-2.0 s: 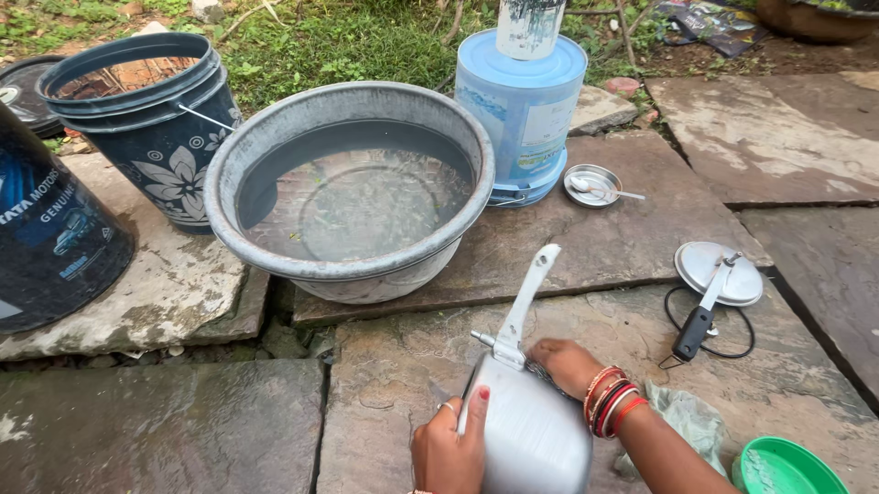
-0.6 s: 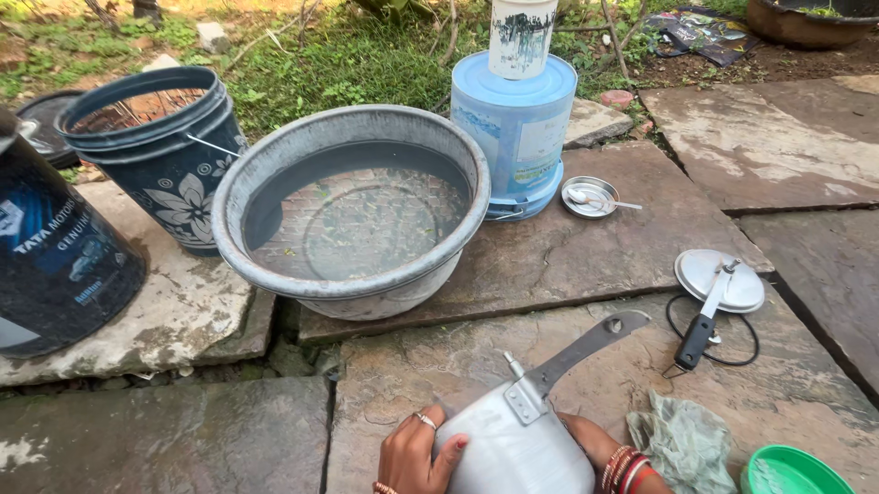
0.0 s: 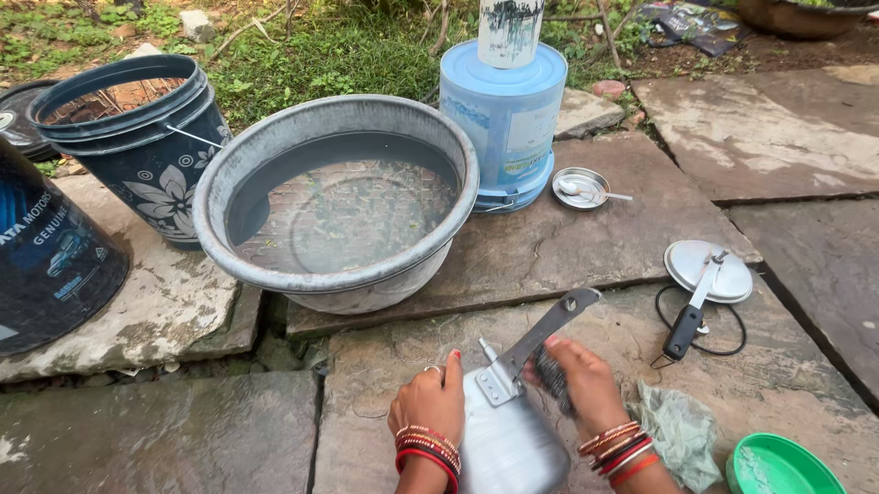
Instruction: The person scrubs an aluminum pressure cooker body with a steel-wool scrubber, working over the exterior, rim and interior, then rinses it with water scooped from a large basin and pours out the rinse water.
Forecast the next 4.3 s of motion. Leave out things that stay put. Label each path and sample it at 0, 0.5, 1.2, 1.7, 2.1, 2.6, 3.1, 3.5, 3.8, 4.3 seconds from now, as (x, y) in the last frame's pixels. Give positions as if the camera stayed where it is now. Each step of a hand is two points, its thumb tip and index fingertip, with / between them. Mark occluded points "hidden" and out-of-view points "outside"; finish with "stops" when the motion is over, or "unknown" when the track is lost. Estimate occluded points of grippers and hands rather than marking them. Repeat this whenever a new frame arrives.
aluminum pressure cooker body: (505, 439) (508, 430) (524, 431) (459, 436) (475, 430) (474, 433) (472, 438) (475, 438) (467, 439) (467, 447)
steel-wool scrubber: (552, 373) (559, 329) (564, 317) (589, 407) (741, 450) (747, 469) (583, 393) (539, 369) (519, 370) (526, 391)
left hand: (451, 355)/(448, 393) (454, 348)/(455, 380) (500, 342)/(490, 373) (522, 365)/(494, 374) (516, 360)/(485, 369) (517, 358)/(488, 370) (514, 358)/(493, 379) (512, 356)/(490, 376) (499, 353)/(478, 373) (492, 355)/(470, 376)
right hand: (548, 339)/(534, 345) (530, 317)/(539, 310) (561, 324)/(564, 299) (574, 406)/(581, 389) (731, 434)/(750, 424) (738, 469)/(747, 459) (563, 372)/(561, 360) (535, 362)/(535, 358) (517, 367)/(518, 362) (520, 365)/(521, 359)

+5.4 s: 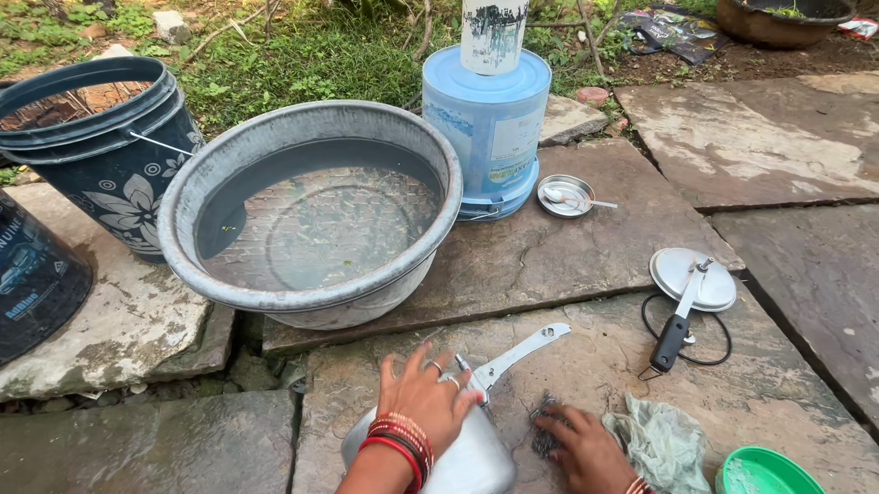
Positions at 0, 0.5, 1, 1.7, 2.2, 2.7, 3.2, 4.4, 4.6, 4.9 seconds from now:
aluminum pressure cooker body: (437, 450) (444, 453) (433, 449) (466, 437) (467, 439) (474, 439) (476, 439) (457, 440) (466, 442) (467, 445)
steel-wool scrubber: (547, 428) (492, 363) (500, 370) (509, 346) (536, 332) (538, 336) (517, 350) (489, 345) (546, 370) (472, 343)
left hand: (478, 396)/(467, 374) (499, 410)/(457, 387) (495, 414)/(440, 396) (497, 401)/(443, 400) (489, 390)/(444, 400) (490, 383)/(449, 396) (484, 380)/(442, 382) (466, 372)/(430, 388) (470, 370)/(435, 389) (479, 375)/(444, 390)
right hand: (554, 457)/(537, 417) (492, 386)/(474, 363) (489, 376)/(480, 362) (489, 365)/(486, 341) (512, 345)/(518, 329) (525, 336)/(530, 325) (494, 353)/(498, 337) (480, 365)/(484, 354) (524, 375)/(524, 362) (463, 351)/(459, 322)

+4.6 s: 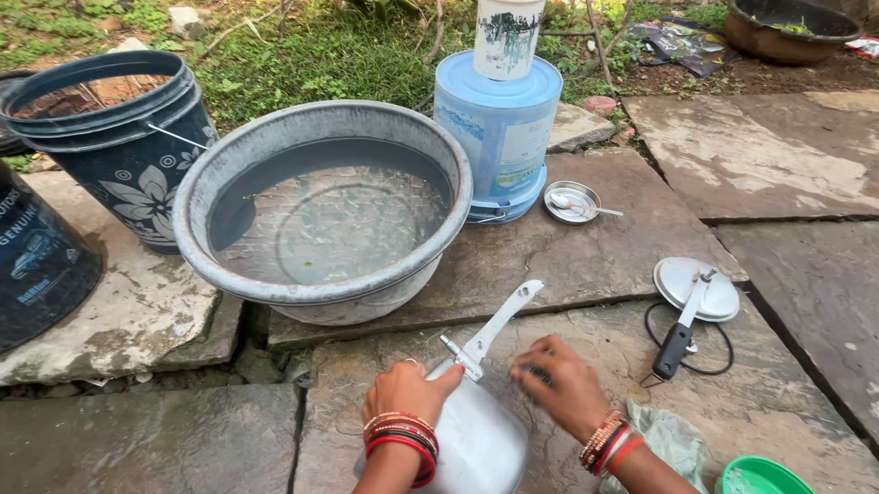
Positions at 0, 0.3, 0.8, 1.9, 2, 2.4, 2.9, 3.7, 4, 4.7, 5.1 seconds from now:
aluminum pressure cooker body: (460, 439) (461, 443) (466, 443) (450, 432) (448, 433) (384, 418) (503, 420) (516, 413) (521, 413) (498, 419) (505, 419)
steel-wool scrubber: (540, 370) (468, 343) (482, 340) (593, 315) (596, 319) (587, 330) (544, 337) (515, 334) (527, 332) (603, 355) (569, 334)
left hand: (465, 369)/(430, 387) (475, 373)/(439, 388) (487, 377)/(446, 388) (466, 385)/(419, 387) (480, 403)/(429, 364) (479, 378)/(476, 369) (474, 299)/(487, 325) (502, 242)/(482, 282) (515, 236)/(497, 275) (570, 405)/(509, 359) (580, 425)/(523, 355)
right hand: (519, 375)/(518, 363) (458, 350)/(455, 322) (473, 351)/(477, 329) (573, 295)/(571, 293) (571, 307)/(571, 298) (578, 294)/(564, 289) (532, 311)/(519, 306) (525, 337)/(495, 316) (516, 360)/(513, 311) (566, 357)/(587, 313) (543, 365)/(547, 354)

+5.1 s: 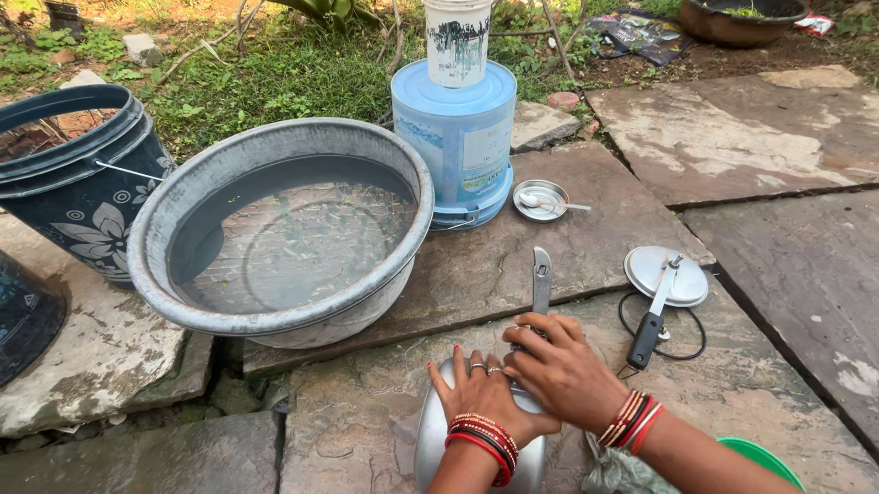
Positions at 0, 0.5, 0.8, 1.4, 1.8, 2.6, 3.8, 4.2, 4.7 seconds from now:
aluminum pressure cooker body: (478, 432) (472, 427) (469, 422) (469, 423) (469, 429) (469, 432) (466, 448) (457, 443) (447, 451)
steel-wool scrubber: (533, 343) (534, 349) (538, 347) hidden hidden hidden (547, 405) (512, 404) (521, 380)
left hand: (551, 434)/(495, 366) (547, 421)/(502, 353) (547, 417)/(502, 350) (541, 417)/(501, 353) (546, 419)/(505, 355) (548, 419)/(508, 356) (534, 405)/(498, 375) (474, 357)/(450, 358) (435, 366)/(415, 354)
right hand: (509, 376)/(512, 364) (525, 364)/(521, 346) (534, 348)/(528, 340) (528, 339)/(535, 329) (533, 350)/(531, 340) (538, 352)/(535, 343) (538, 362)/(529, 366) (509, 380)/(497, 381) (517, 353)/(506, 360)

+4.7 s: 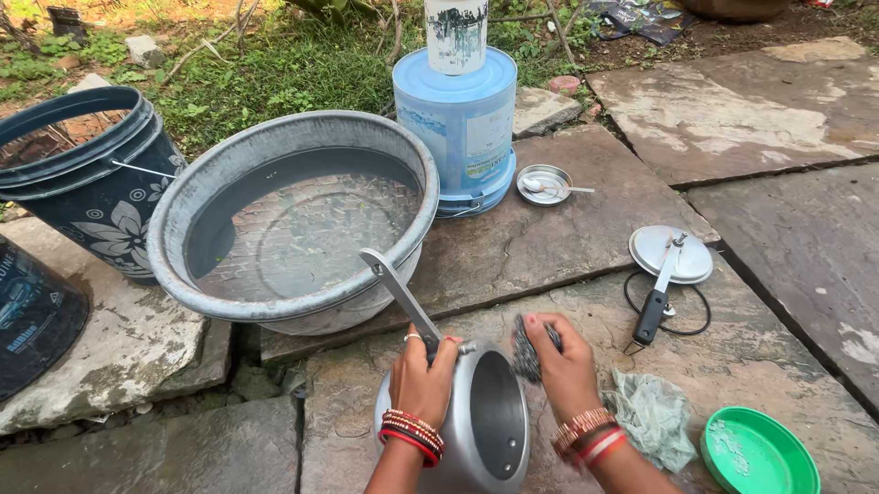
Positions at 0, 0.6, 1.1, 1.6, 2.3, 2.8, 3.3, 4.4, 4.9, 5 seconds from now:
aluminum pressure cooker body: (464, 416) (448, 432) (450, 437) (449, 432) (457, 424) (467, 420) (462, 428) (459, 423) (474, 401) (477, 400)
steel-wool scrubber: (533, 347) (460, 367) (518, 389) outside hidden hidden (483, 480) (490, 475) (522, 384) (521, 371)
left hand: (449, 337)/(429, 327) (401, 357)/(410, 362) (421, 355)/(425, 359) (410, 331)/(416, 345) (470, 333)/(470, 339) (474, 328)/(472, 343) (470, 327)/(469, 343) (487, 335)/(468, 316) (480, 379)/(503, 336) (483, 374)/(505, 332)
right hand: (528, 322)/(517, 329) (453, 338)/(461, 349) (519, 349)/(521, 362) (443, 493)/(438, 483) (459, 483)/(447, 473) (472, 477)/(472, 472) (485, 473)/(475, 451) (497, 493)/(496, 489) (547, 442)/(522, 424) (556, 421)/(528, 396)

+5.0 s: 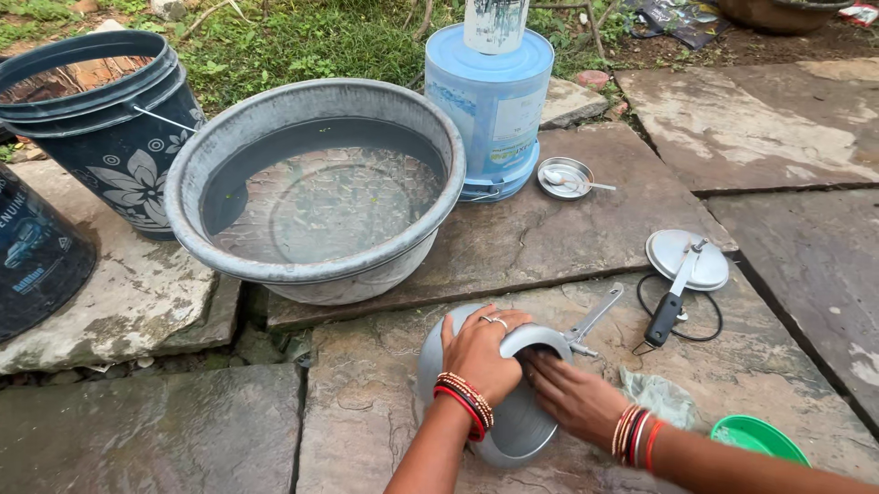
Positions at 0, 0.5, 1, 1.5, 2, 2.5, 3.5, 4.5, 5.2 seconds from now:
aluminum pressure cooker body: (497, 384) (497, 383) (502, 383) (494, 372) (508, 368) (495, 392) (488, 392) (503, 380) (514, 377)
steel-wool scrubber: (536, 361) (526, 361) (518, 410) (509, 411) (500, 412) (523, 394) (481, 429) hidden hidden
left hand: (506, 359)/(531, 319) (494, 355)/(520, 315) (501, 360)/(525, 319) (505, 360)/(532, 322) (475, 347)/(453, 275) (498, 348)/(529, 318) (485, 353)/(523, 326) (531, 343)/(535, 255) (537, 356)/(537, 284)
right hand: (568, 413)/(542, 386) (527, 416)/(504, 390) (533, 440)/(508, 416) (491, 452)/(476, 418) (536, 455)/(520, 431) (520, 461)/(519, 418) (485, 439)/(473, 433) (482, 432)/(476, 404) (486, 396)/(496, 361)

